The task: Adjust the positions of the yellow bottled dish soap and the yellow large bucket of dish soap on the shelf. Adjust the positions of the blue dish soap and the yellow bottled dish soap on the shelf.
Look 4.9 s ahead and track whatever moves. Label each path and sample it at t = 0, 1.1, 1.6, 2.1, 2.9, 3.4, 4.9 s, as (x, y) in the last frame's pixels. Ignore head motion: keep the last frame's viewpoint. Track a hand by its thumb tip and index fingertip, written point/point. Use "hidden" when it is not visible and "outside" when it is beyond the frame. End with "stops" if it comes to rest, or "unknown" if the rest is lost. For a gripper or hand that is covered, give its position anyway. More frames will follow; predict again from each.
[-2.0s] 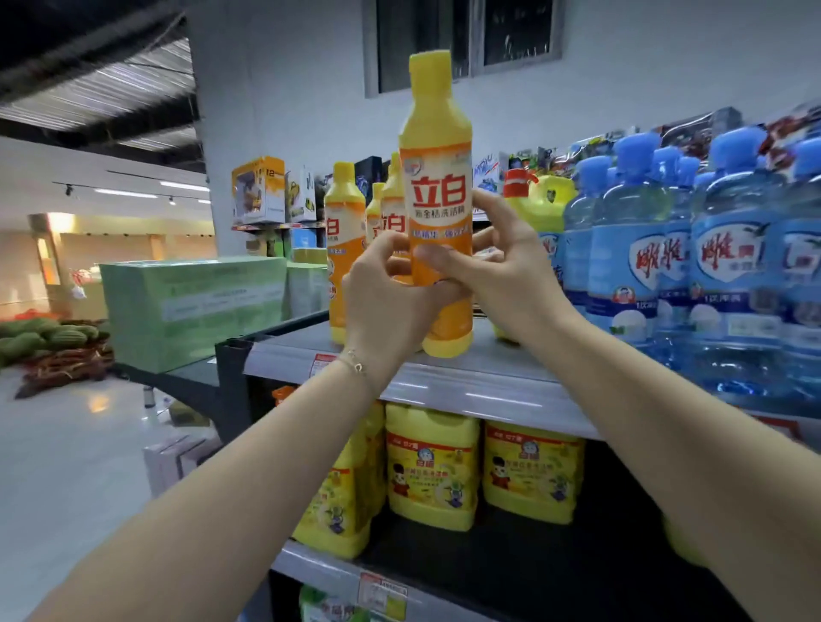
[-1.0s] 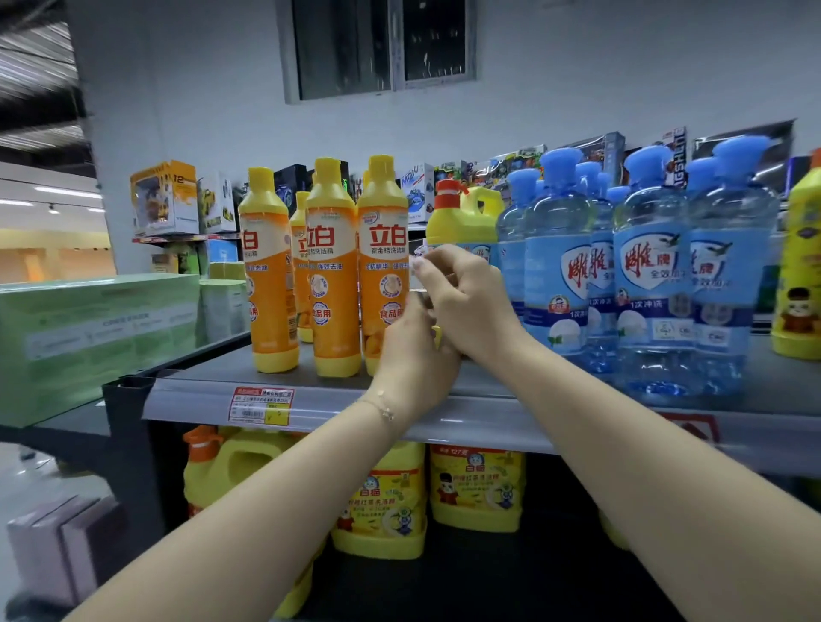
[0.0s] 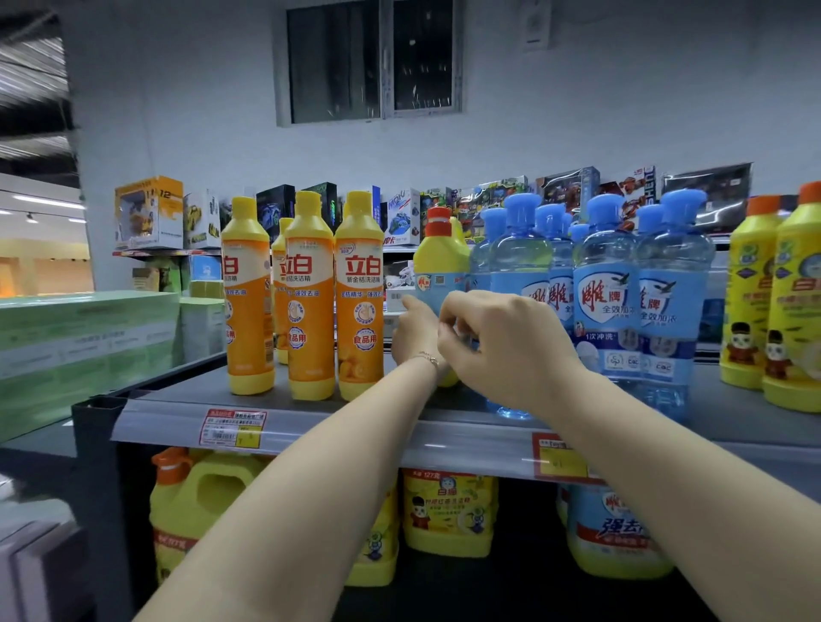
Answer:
large yellow dish soap jug with blue label: (446, 289) (372, 361) (590, 600) (695, 577) (697, 547) (668, 554) (668, 554)
clear blue dish soap bottle: (522, 298) (522, 298) (522, 298) (522, 298) (522, 298) (522, 298) (505, 302)
left hand: (433, 311)/(423, 309) (384, 394)/(351, 319) outside/(496, 551) outside/(606, 543) (654, 590)/(618, 537) (424, 568)/(383, 537) (532, 370)/(502, 336)
right hand: (440, 320)/(450, 331) (427, 344)/(439, 335) outside/(568, 536) outside/(687, 561) (655, 607)/(662, 562) (485, 614)/(479, 565) (547, 370)/(601, 326)

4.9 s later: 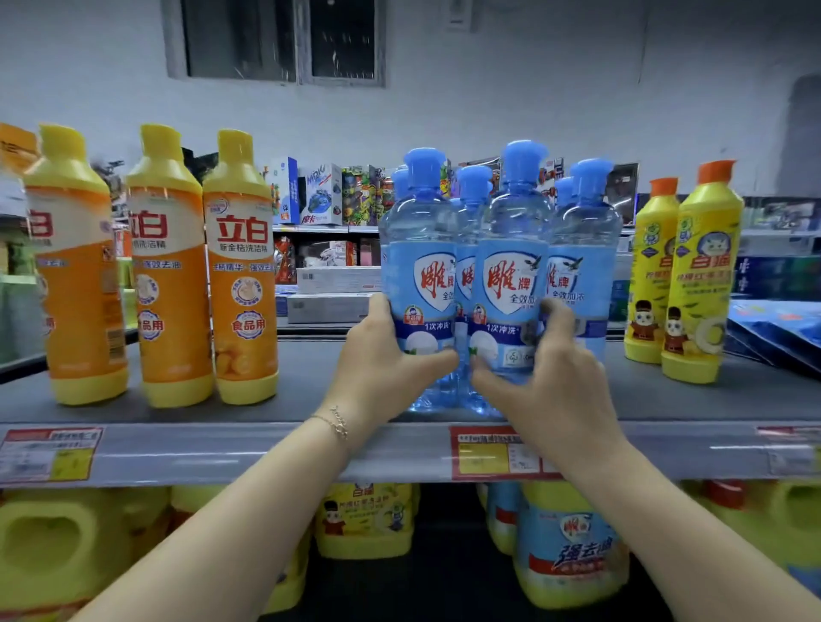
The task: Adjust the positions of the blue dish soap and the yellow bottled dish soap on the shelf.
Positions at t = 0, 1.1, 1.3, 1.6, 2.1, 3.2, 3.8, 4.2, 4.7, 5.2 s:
clear blue dish soap bottle: (513, 276) (490, 282) stops
clear blue dish soap bottle: (584, 276) (545, 280) (544, 279) (547, 281) (542, 281) (540, 281) (557, 283) (549, 285) (553, 285) (557, 287)
left hand: (451, 355)/(419, 317) (495, 355)/(417, 304) (496, 355)/(417, 303) (496, 355)/(418, 302) (496, 354)/(422, 305) (494, 355)/(424, 306) (494, 355)/(422, 304) (495, 355)/(424, 307) (501, 359)/(424, 306) (488, 358)/(448, 303)
right hand: (467, 354)/(523, 304) (519, 335)/(543, 305) (514, 348)/(559, 310) (525, 350)/(547, 321) (558, 303)/(578, 310) (513, 339)/(542, 302) (600, 265)/(584, 292) (569, 266)/(550, 301) (593, 254)/(533, 302) (519, 356)/(530, 285)

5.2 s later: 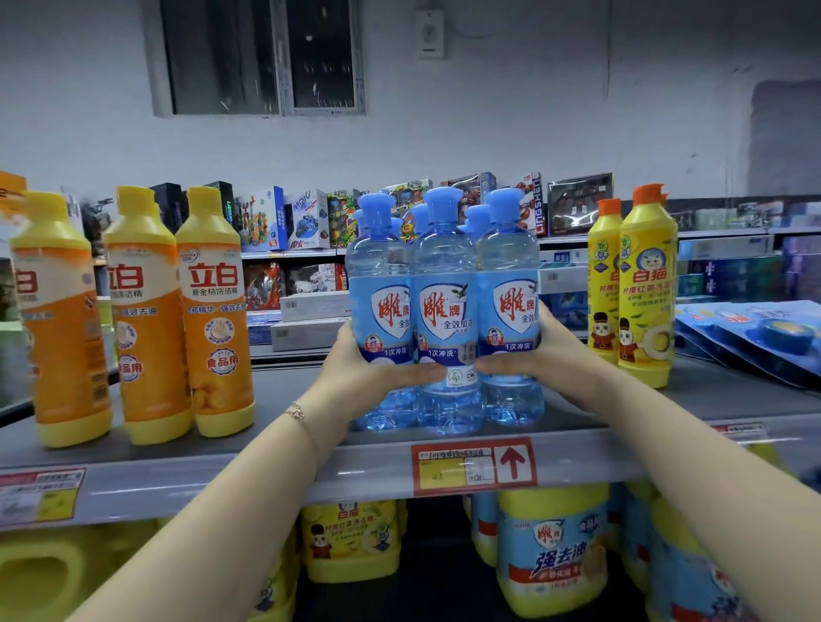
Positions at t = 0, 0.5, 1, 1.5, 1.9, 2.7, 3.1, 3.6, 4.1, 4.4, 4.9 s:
yellow dish soap bottle with orange cap: (648, 287) (648, 287) (648, 287) (648, 287) (648, 287) (641, 286) (629, 286) (627, 285) (623, 287) (629, 286) (638, 286)
left hand: (444, 378)/(410, 328) (446, 378)/(394, 324) (449, 374)/(394, 324) (432, 353)/(378, 326) (640, 388)/(630, 358) (686, 320)/(572, 278) (662, 328)/(593, 279) (667, 327)/(613, 303) (662, 327)/(604, 294) (662, 328)/(615, 299) (669, 315)/(587, 261)
right hand: (475, 374)/(486, 307) (479, 370)/(486, 309) (485, 372)/(488, 315) (503, 374)/(522, 317) (643, 348)/(648, 349) (651, 287)/(633, 293) (667, 293)/(648, 300) (660, 267)/(609, 286) (651, 268)/(625, 281) (660, 267)/(642, 282) (648, 293)/(646, 286)

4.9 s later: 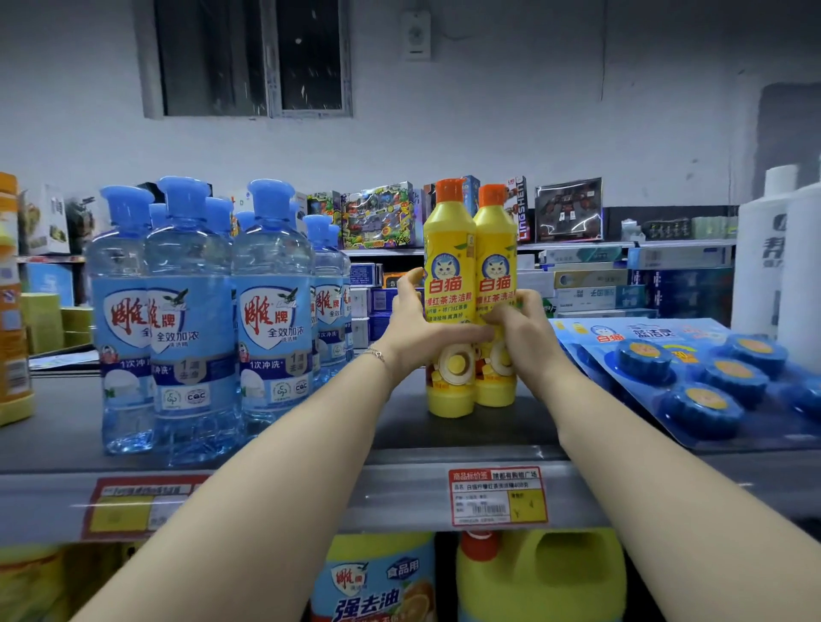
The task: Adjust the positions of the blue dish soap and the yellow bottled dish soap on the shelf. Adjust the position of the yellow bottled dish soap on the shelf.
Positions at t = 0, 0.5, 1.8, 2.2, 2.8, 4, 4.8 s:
yellow dish soap bottle with orange label: (10, 321) (10, 321) (10, 321) (10, 321) outside outside outside
yellow dish soap bottle with orange cap: (450, 299) (446, 299) (356, 307) hidden hidden hidden hidden
yellow dish soap bottle with orange cap: (495, 296) (494, 297) (400, 309) hidden hidden hidden hidden
left hand: (492, 333)/(429, 268) (477, 348)/(438, 300) outside/(5, 409) outside outside outside outside
right hand: (486, 307)/(491, 298) (476, 325)/(480, 308) outside/(23, 384) outside outside outside outside

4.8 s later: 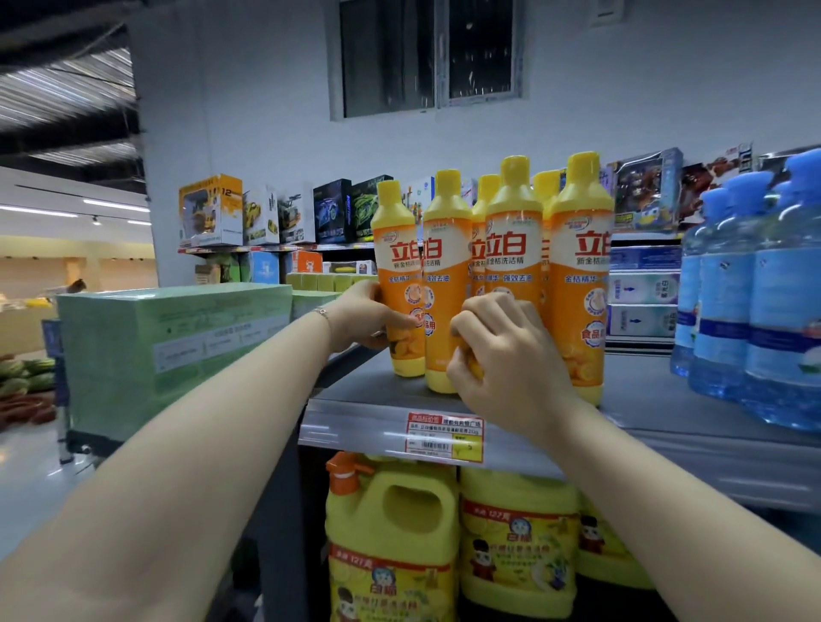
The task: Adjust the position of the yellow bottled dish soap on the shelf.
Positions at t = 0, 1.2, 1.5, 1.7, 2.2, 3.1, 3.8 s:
left hand: (419, 323)/(408, 300) (435, 302)/(435, 284) (431, 277)/(445, 295) (440, 275)/(432, 290) (467, 323)/(431, 296) (504, 345)/(455, 308) (527, 349)/(450, 305)
right hand: (463, 347)/(462, 339) (556, 328)/(586, 269) (550, 311)/(612, 244) (555, 304)/(590, 265) (546, 307)/(590, 264) (515, 340)/(582, 267) (524, 328)/(607, 258)

